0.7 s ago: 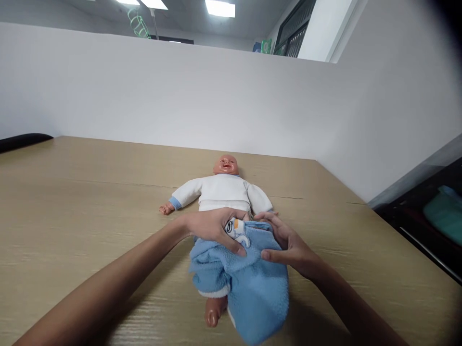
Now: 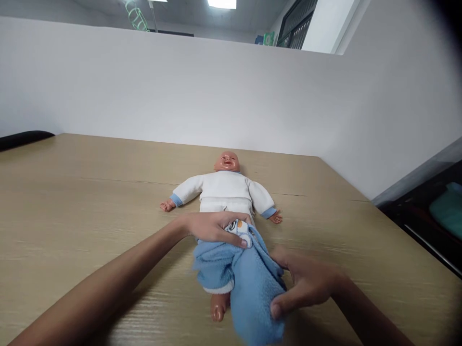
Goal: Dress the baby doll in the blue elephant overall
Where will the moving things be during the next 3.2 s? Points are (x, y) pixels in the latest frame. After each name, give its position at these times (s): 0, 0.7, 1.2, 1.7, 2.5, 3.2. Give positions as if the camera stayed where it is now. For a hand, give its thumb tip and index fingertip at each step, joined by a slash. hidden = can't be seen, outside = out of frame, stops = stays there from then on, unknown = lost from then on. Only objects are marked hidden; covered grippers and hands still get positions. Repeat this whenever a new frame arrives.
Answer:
blue elephant overall: (243, 270) (244, 268) (244, 255) (242, 257) (240, 287) (241, 267)
left hand: (249, 250)/(253, 239) (228, 286)/(245, 265) (239, 265)/(248, 256) (241, 276)/(256, 246) (239, 289)/(246, 245) (234, 273)/(250, 250)
right hand: (275, 314)/(255, 282) (272, 267)/(256, 262) (281, 290)/(252, 275) (255, 262)/(250, 236) unknown

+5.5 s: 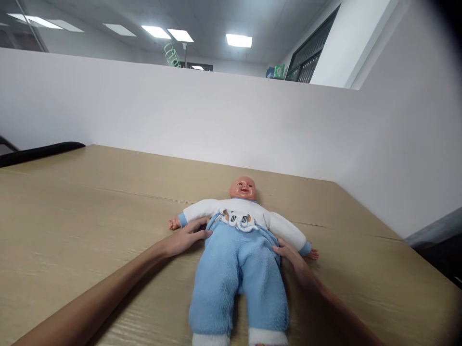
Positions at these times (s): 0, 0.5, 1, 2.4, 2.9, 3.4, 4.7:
left hand: (213, 231)/(215, 231) (211, 240)/(213, 236) (213, 240)/(220, 233) (222, 220)/(222, 225) (216, 220)/(221, 220) (219, 221)/(220, 227) (209, 218)/(211, 219)

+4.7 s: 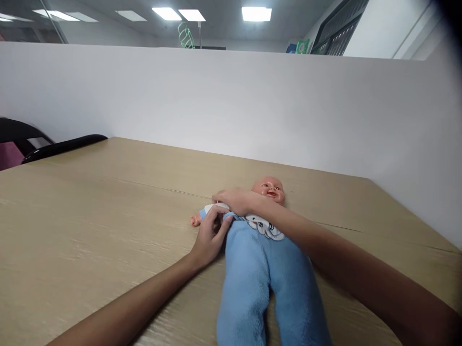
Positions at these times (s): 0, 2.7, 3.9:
blue elephant overall: (268, 267) (263, 267) (260, 279)
left hand: (231, 216)/(232, 217) (245, 192)/(243, 194) (304, 225)/(301, 227)
right hand: (226, 211)/(219, 210) (257, 205)/(264, 204) (336, 256)/(343, 238)

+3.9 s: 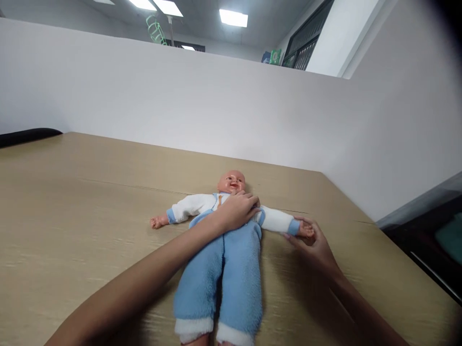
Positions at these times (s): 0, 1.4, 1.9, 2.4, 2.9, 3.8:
left hand: (261, 210)/(259, 212) (254, 204)/(249, 205) (244, 201)/(248, 195) (246, 200)/(248, 197) (248, 201)/(246, 197) unknown

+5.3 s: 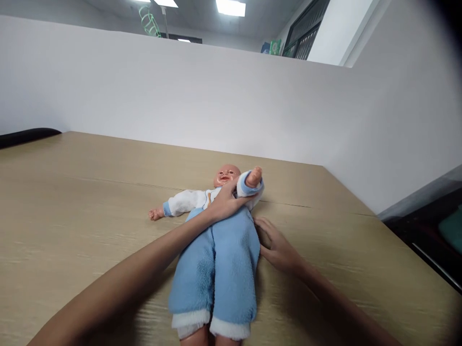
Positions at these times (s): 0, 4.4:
baby doll in white top: (224, 219) (217, 208)
blue elephant overall: (219, 254) (207, 243)
left hand: (257, 195)/(256, 184) (223, 161)/(224, 166)
right hand: (252, 240)/(249, 220) (259, 234)/(260, 231)

